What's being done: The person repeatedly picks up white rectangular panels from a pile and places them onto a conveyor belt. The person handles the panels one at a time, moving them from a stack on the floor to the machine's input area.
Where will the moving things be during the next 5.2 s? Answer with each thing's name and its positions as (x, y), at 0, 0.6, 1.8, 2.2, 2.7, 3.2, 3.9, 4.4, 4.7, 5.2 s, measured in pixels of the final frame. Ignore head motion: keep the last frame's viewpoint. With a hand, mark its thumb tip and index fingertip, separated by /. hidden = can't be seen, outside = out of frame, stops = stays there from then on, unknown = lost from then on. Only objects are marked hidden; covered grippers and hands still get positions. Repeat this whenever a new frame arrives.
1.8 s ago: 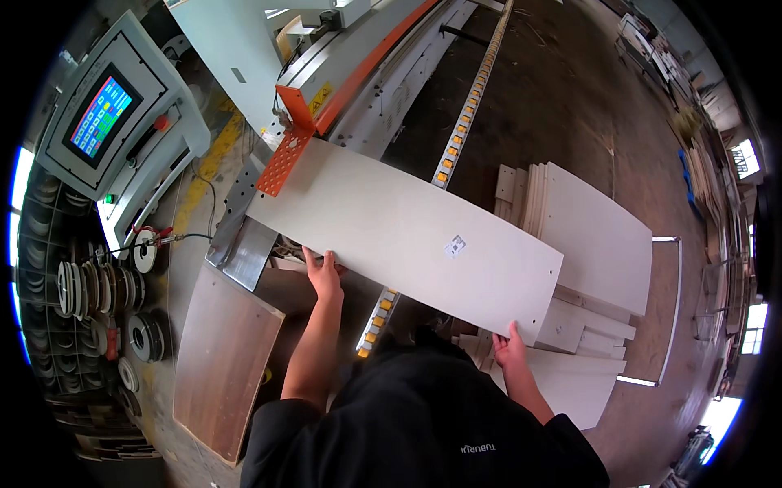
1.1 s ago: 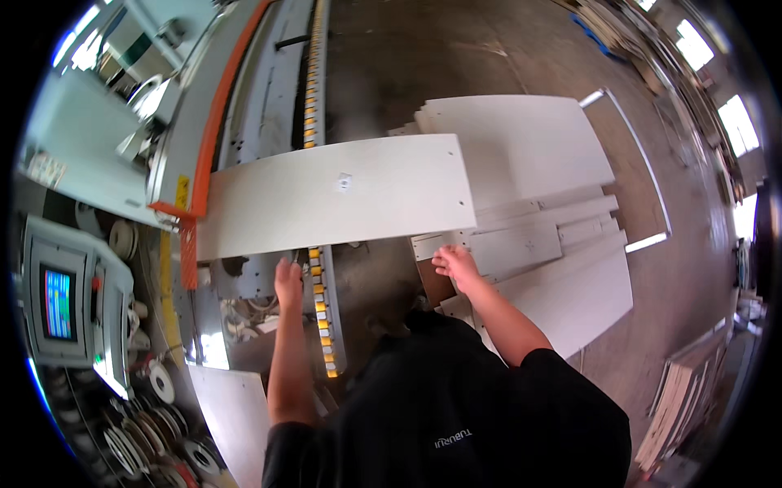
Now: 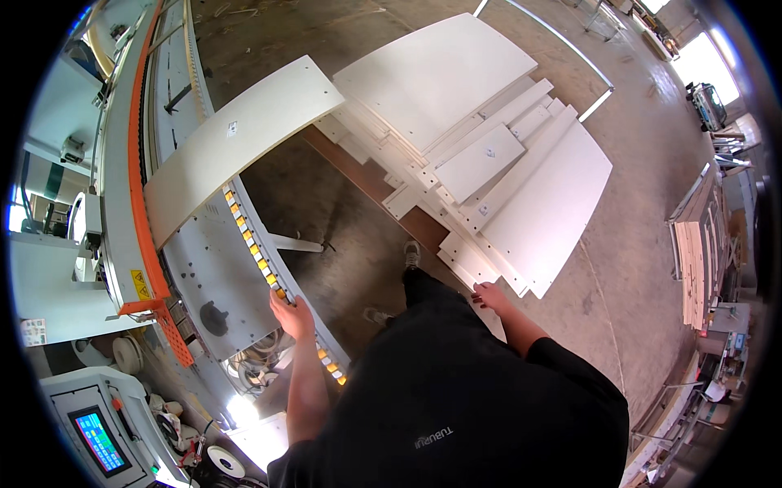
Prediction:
small white panel with sticker: (480, 162) (480, 162) (391, 237) (315, 275) (245, 338) (217, 351) (189, 296) (195, 216) stops
left hand: (295, 298)/(271, 289) (295, 307)/(265, 298) (349, 271)/(351, 265) (281, 335)/(283, 334) (249, 350)/(246, 349) (249, 348)/(243, 364) (218, 304)/(212, 321) (205, 279)/(198, 285) (290, 251)/(292, 250) (382, 290)/(378, 287)
right hand: (475, 285)/(474, 291) (465, 200)/(461, 208) (449, 201)/(455, 207) (373, 212)/(374, 225) (307, 295)/(323, 287) (296, 296)/(296, 295) (423, 237)/(426, 234) (453, 259)/(457, 259) (461, 259)/(465, 262) (471, 213)/(493, 230)

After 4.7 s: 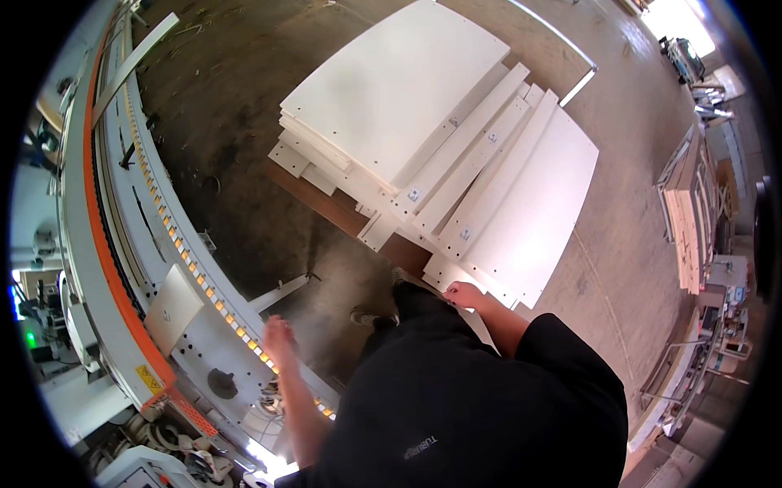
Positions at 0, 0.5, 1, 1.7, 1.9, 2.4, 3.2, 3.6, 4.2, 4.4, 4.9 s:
narrow white strip with end sticker: (464, 137) (464, 137) (464, 137) (474, 133) (486, 144) (509, 172) hidden hidden hidden hidden hidden
narrow white strips with middle sticker: (477, 160) (477, 160) (477, 160) (477, 160) (477, 160) (477, 160) (506, 172) (508, 181) (511, 207) (512, 241) (504, 261)
left hand: (276, 324)/(278, 320) (370, 344)/(366, 338) (393, 236)/(388, 222) (431, 215)/(415, 189) (434, 230)/(419, 203) (466, 263)/(453, 236) (474, 241)/(462, 221) (472, 256)/(465, 233) (445, 282)/(438, 277) (495, 250)/(489, 257) (508, 244)/(506, 251)
right hand: (445, 294)/(449, 293) (451, 238)/(476, 250) (457, 259)/(477, 264) (449, 317)/(460, 317) (455, 309)/(462, 308) (473, 333)/(479, 332) (473, 341)/(477, 340) (473, 291)/(474, 292) (475, 294)/(471, 296) (480, 348)/(479, 348) (473, 396)/(480, 391)

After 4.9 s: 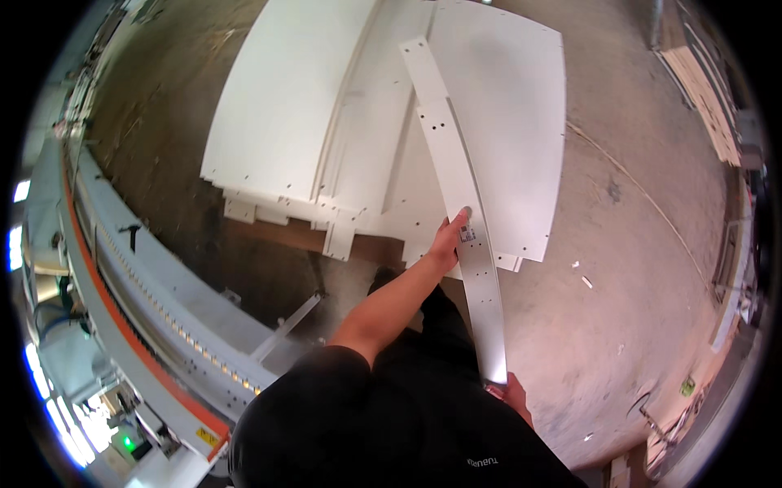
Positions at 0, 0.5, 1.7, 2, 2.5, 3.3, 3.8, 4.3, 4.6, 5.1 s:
narrow white strips with middle sticker: (468, 232) (349, 286) (326, 242) (326, 234) (347, 232) stops
large plain white panel: (287, 85) (287, 85) (287, 85) (287, 85) (268, 118) (279, 143) (262, 179) (298, 299) (315, 344) (317, 366)
left hand: (461, 212)/(468, 216) (320, 279)/(336, 270) (320, 242)/(320, 241) (309, 233)/(307, 231) (298, 185)/(299, 198) (329, 246)/(333, 245) (315, 285)/(321, 285) (339, 426)/(343, 422) (355, 460)/(363, 454) (355, 467)/(358, 465)
right hand: (487, 387)/(498, 377) (490, 349)/(498, 320) (413, 278)/(423, 272) (449, 319)/(458, 316) (433, 321)/(437, 318) (464, 329)/(468, 327) (476, 275)/(478, 274) (422, 182)/(421, 191) (431, 190)/(424, 197) (450, 215)/(437, 217)

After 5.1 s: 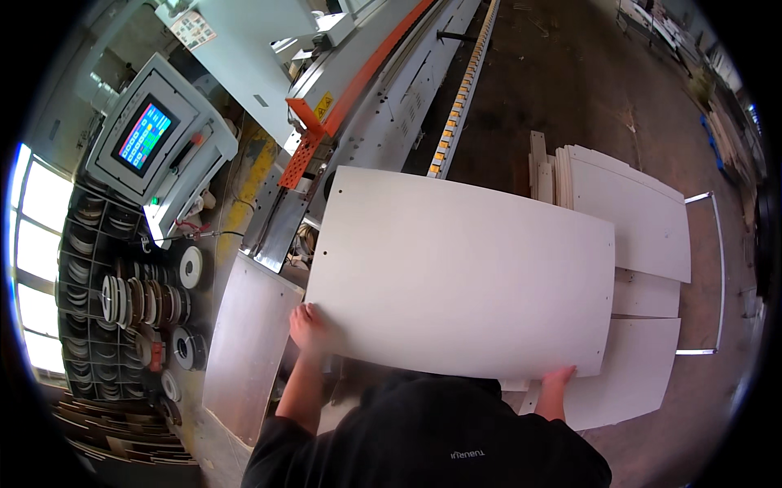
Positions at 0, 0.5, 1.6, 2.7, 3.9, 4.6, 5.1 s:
large plain white panel: (467, 271) (392, 271) (405, 226) (502, 36) stops
large white grooved panel with sticker: (629, 213) (629, 213) (629, 213) (629, 213) (626, 227) (587, 245) (546, 259)
left hand: (311, 306)/(307, 307) (329, 314)/(321, 296) (332, 249)/(325, 235) (472, 303)/(468, 299) (559, 249)/(551, 249) (472, 280)/(466, 280) (387, 279)/(392, 284)
right hand: (576, 361)/(566, 351) (504, 376)/(495, 368) (510, 319)/(504, 317) (525, 382)/(516, 388) (476, 413)/(470, 414) (543, 377)/(537, 380) (585, 332)/(576, 325)

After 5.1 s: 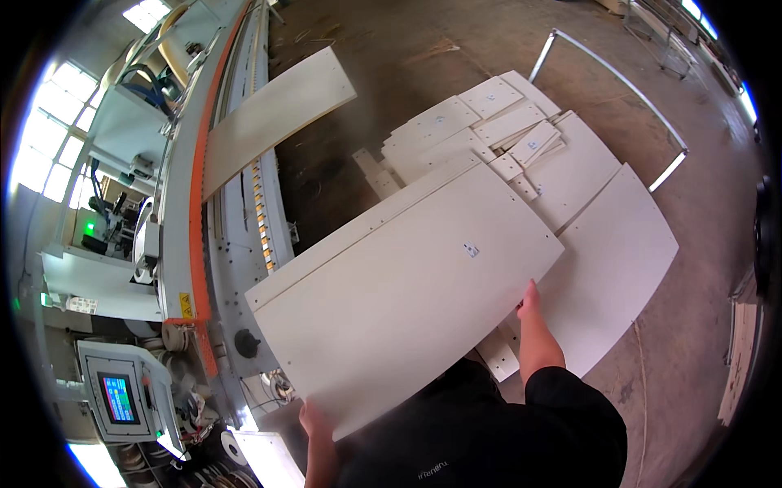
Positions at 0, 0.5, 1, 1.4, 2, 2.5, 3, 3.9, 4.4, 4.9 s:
large white grooved panel with sticker: (409, 287) (362, 334) (310, 389) (288, 398) (287, 369) (296, 325) (191, 162) stops
large white panel with drilled edges: (605, 268) (605, 268) (605, 268) (605, 268) (605, 268) (605, 268) (605, 268) (605, 268) (578, 288) (578, 287)
left hand: (307, 394)/(316, 394) (286, 405)/(294, 407) (281, 436)/(268, 432) (286, 433)/(275, 425) (272, 415)/(262, 408) (258, 383)/(251, 377) (317, 380)/(309, 370) (337, 389)/(335, 379) (417, 457)/(419, 450) (420, 432)/(417, 426)
right hand: (534, 279)/(522, 279) (537, 316)/(526, 314) (490, 370)/(477, 363) (436, 416)/(425, 416) (423, 391)/(415, 393) (416, 348)/(411, 346) (444, 389)/(449, 385) (505, 404)/(504, 409) (561, 380)/(563, 386) (557, 382)/(545, 385)

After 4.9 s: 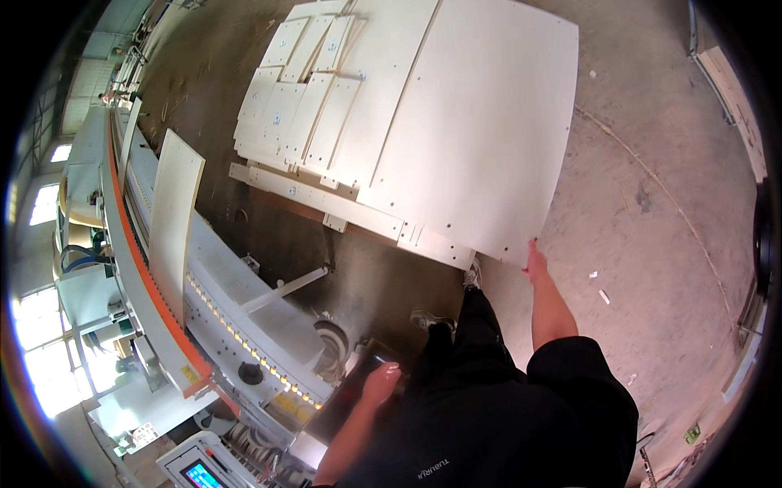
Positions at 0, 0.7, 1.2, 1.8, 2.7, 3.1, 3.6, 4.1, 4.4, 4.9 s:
large white panel with drilled edges: (477, 128) (415, 229) (354, 323) (321, 358) (260, 408) (250, 384) (250, 378) (219, 364) stops
left hand: (398, 371)/(397, 366) (377, 334)/(380, 333) (298, 416)/(313, 415) (310, 426)/(322, 425) (308, 431)/(296, 430) (287, 416)/(277, 416) (304, 418)/(292, 417) (458, 422)/(457, 417) (488, 439)/(489, 433) (517, 457)/(515, 450)
right hand: (531, 238)/(527, 247) (478, 298)/(467, 306) (537, 254)/(523, 255) (522, 264)/(512, 258) (367, 359)/(371, 355) (353, 304)/(362, 301) (336, 287)/(343, 283) (327, 341)/(331, 341) (422, 367)/(432, 365) (407, 469)/(410, 462)

